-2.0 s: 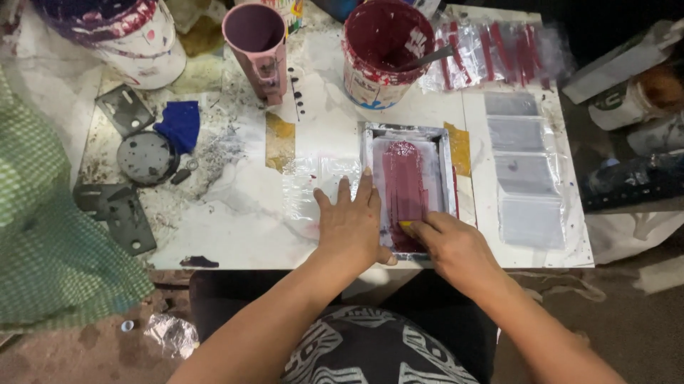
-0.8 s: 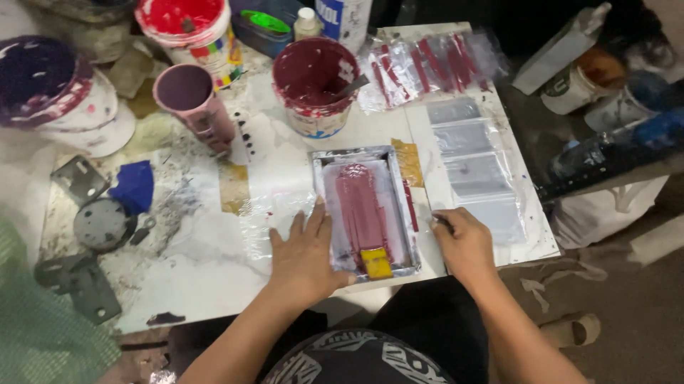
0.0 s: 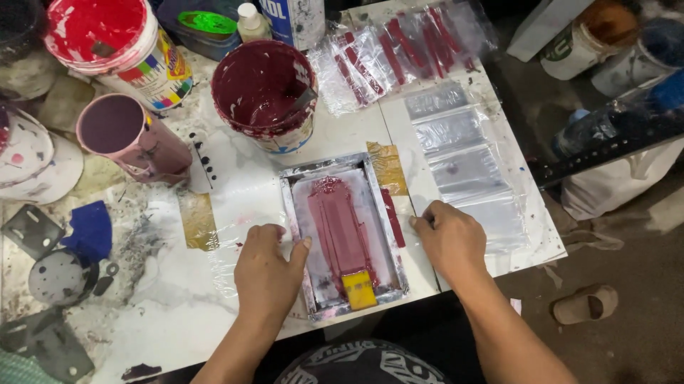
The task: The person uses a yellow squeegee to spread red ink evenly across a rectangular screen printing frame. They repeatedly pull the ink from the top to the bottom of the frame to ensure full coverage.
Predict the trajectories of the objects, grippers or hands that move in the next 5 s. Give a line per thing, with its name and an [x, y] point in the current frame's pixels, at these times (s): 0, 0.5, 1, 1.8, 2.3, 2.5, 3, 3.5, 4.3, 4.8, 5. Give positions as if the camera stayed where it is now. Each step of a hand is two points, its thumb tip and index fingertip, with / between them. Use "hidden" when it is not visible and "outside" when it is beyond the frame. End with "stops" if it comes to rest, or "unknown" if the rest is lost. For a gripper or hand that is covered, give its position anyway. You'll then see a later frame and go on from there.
rectangular screen printing frame: [342, 237] [343, 237] [343, 235] [340, 230] [310, 243] [293, 248] stops
left hand: [304, 242]/[283, 236] [304, 241]/[289, 243] [299, 243]/[292, 245] [294, 242]/[289, 241] [261, 255]/[257, 253] [243, 261]/[238, 262] [238, 265]/[232, 263] [240, 262]/[234, 262] [239, 265]/[230, 276] [241, 262]/[234, 273] [242, 262]/[234, 271]

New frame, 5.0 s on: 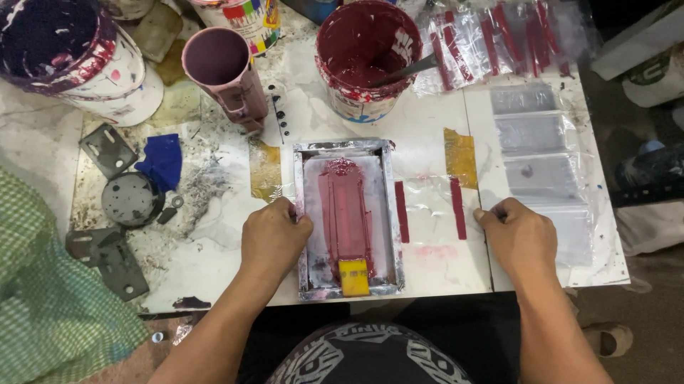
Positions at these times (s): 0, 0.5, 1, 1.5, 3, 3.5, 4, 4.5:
left hand: [301, 220]/[291, 228] [302, 219]/[292, 227] [301, 220]/[292, 229] [302, 220]/[292, 227] [301, 216]/[291, 226] [302, 216]/[291, 224] [303, 216]/[291, 226] [299, 207]/[286, 207]
right hand: [482, 210]/[492, 226] [481, 210]/[491, 226] [481, 210]/[491, 225] [481, 210]/[491, 225] [481, 210]/[490, 226] [481, 211]/[491, 227] [480, 210]/[492, 226] [457, 233]/[456, 222]

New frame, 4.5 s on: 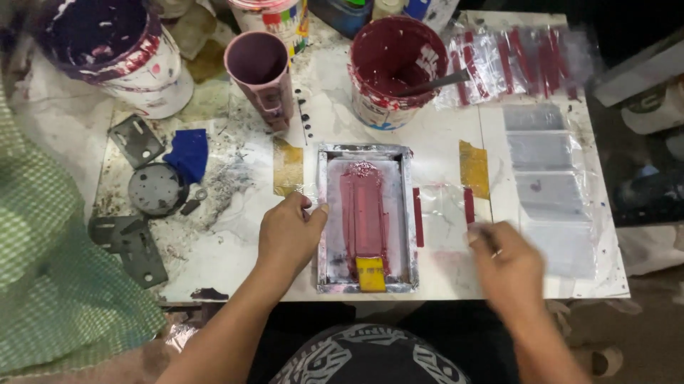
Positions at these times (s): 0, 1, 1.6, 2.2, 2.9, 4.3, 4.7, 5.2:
yellow squeegee: [371, 274] [371, 274] [368, 274] [369, 252] [363, 172] [368, 209] [359, 169] [369, 251]
left hand: [323, 206]/[308, 207] [346, 288]/[328, 242] [351, 291]/[329, 247] [347, 296]/[326, 248] [345, 295]/[324, 244] [348, 295]/[324, 238] stops
right hand: [474, 238]/[472, 229] [411, 277]/[410, 263] [367, 297]/[369, 267] [372, 253]/[372, 250] [368, 177]/[367, 171] [374, 215]/[376, 210] [364, 176]/[365, 171] [378, 267]/[373, 262]

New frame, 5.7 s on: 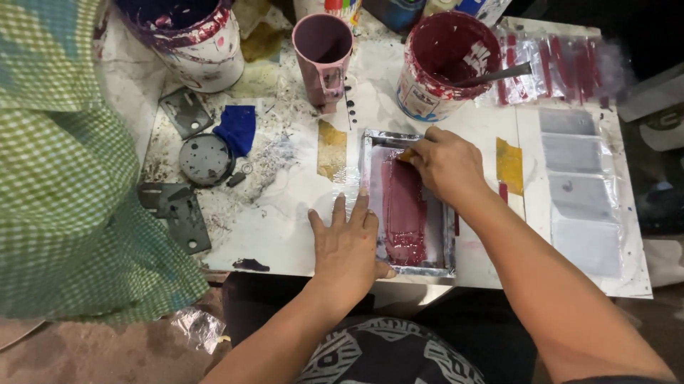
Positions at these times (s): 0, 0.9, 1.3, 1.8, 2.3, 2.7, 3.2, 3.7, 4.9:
yellow squeegee: [407, 156] [411, 179] [403, 163] [408, 162] [408, 150] [405, 188] [405, 210] [408, 148] [416, 159]
right hand: [414, 158]/[416, 154] [424, 181]/[424, 178] [415, 166]/[416, 162] [416, 160]/[419, 162] [414, 150]/[416, 146] [411, 189]/[415, 191] [421, 204]/[423, 203] [416, 151]/[418, 146] [427, 160]/[431, 157]

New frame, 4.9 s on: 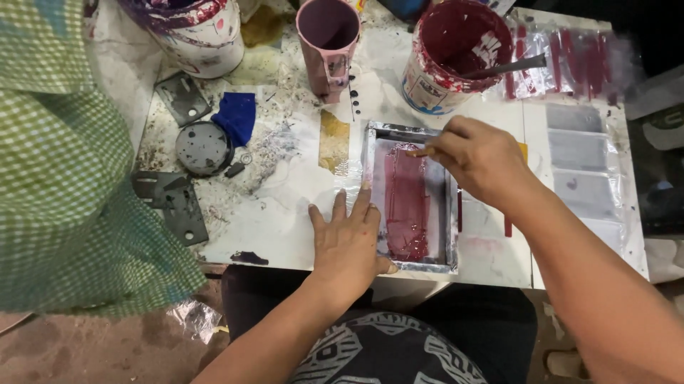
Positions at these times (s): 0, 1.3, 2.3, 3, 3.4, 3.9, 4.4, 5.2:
yellow squeegee: [421, 153] [417, 199] [409, 193] [421, 248] [423, 150] [414, 154] [411, 150] [417, 208]
right hand: [432, 153]/[436, 151] [428, 200]/[421, 198] [411, 196]/[418, 199] [427, 249]/[430, 248] [428, 154]/[430, 147] [420, 158]/[422, 151] [421, 154]/[422, 150] [432, 217]/[429, 206]

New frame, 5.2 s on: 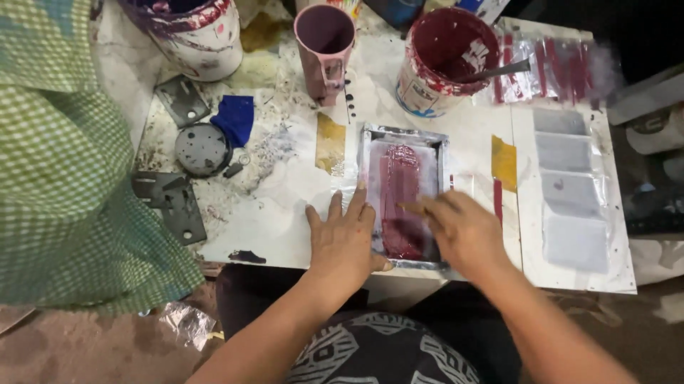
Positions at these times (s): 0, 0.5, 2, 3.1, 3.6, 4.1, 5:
yellow squeegee: [411, 208] [407, 168] [411, 187] [401, 254] [406, 260] stops
left hand: [387, 265]/[368, 211] [388, 266]/[369, 211] [385, 266]/[368, 211] [382, 255]/[369, 208] [377, 226]/[368, 215] [371, 199]/[360, 196] [366, 198]/[354, 202]
right hand: [426, 216]/[423, 206] [418, 172]/[419, 164] [419, 195]/[418, 188] [416, 262]/[412, 268] [470, 242]/[475, 224] [528, 227]/[524, 216] [526, 230]/[512, 223]

